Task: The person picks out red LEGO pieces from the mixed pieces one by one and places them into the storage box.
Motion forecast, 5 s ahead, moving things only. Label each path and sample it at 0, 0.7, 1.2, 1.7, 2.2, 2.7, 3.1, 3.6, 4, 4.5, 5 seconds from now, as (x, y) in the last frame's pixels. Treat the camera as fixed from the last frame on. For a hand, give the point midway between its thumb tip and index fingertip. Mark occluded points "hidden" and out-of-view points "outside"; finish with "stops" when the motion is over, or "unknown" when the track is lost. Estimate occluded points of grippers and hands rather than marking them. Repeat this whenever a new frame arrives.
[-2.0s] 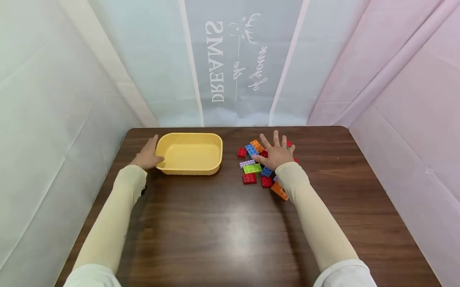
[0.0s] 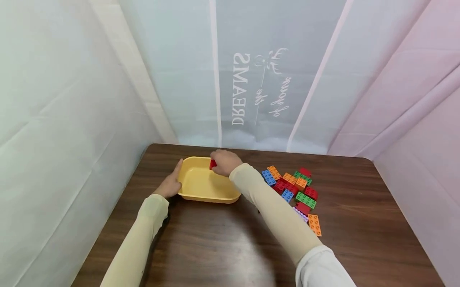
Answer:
small red square brick: (213, 164) (193, 175) (193, 174) stops
small red square brick: (282, 210) (282, 210) (282, 210) (282, 210) (282, 210) (282, 210) (282, 210) (281, 213) (278, 216) (281, 196) (260, 183)
right hand: (216, 167) (198, 175) (196, 174) (224, 154) (275, 158) (306, 181) (295, 202) (282, 219) (280, 221) (280, 201) (259, 186)

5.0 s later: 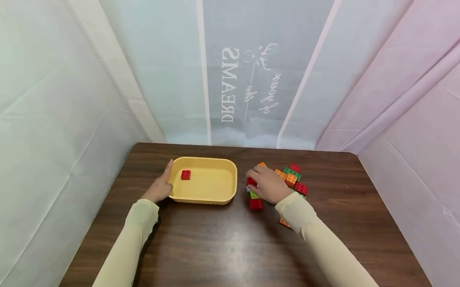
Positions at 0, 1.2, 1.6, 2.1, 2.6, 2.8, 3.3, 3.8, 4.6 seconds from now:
small red square brick: (252, 183) (195, 173) (184, 176) (183, 181) (179, 187) stops
right hand: (251, 185) (197, 175) (187, 177) (183, 185) (181, 191) (181, 191) (178, 180) (205, 166) (264, 166)

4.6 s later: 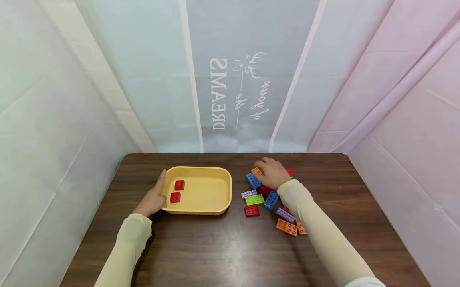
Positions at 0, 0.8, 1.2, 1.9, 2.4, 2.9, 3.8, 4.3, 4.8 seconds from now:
small red square brick: (290, 172) (288, 172) (295, 173) (296, 173) (275, 167) (245, 164) (197, 176) (188, 184) (189, 183)
right hand: (257, 172) (297, 176) (302, 178) (301, 173) (277, 169) (246, 165) (197, 178) (189, 184) (186, 183)

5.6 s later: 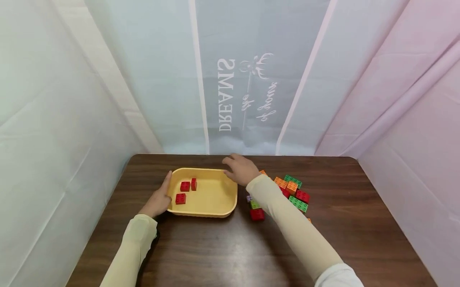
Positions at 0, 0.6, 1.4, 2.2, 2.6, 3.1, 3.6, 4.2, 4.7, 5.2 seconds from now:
small red square brick: (296, 213) (296, 213) (294, 211) (294, 200) (271, 190) (231, 185) (203, 184) (188, 188) (189, 195) (189, 198)
right hand: (226, 169) (281, 181) (297, 217) (294, 202) (269, 192) (231, 187) (203, 189) (190, 192) (192, 197) (190, 197)

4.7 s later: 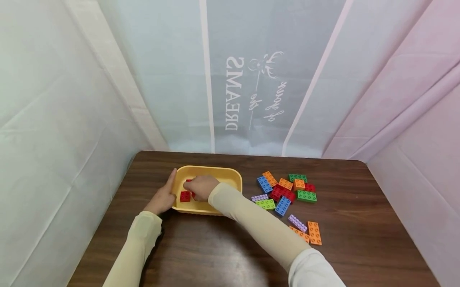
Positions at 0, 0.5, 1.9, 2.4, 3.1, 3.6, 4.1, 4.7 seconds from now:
red rectangular brick: (278, 192) (278, 192) (278, 192) (278, 192) (278, 192) (278, 192) (279, 193) (275, 181)
right hand: (196, 196) (194, 196) (278, 186) (281, 195) (283, 195) (284, 197) (280, 195) (277, 183)

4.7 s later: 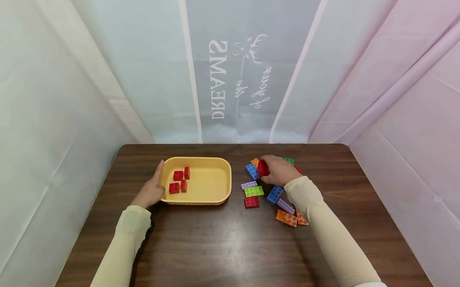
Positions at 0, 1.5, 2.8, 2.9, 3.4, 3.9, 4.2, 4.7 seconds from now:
red rectangular brick: (263, 168) (195, 178) stops
red rectangular brick: hidden (278, 180) (278, 180) (278, 180) (277, 181) (274, 172) (253, 163) (215, 166)
right hand: (265, 170) (197, 183) (282, 183) (282, 183) (283, 186) (277, 175) (256, 167) (217, 169)

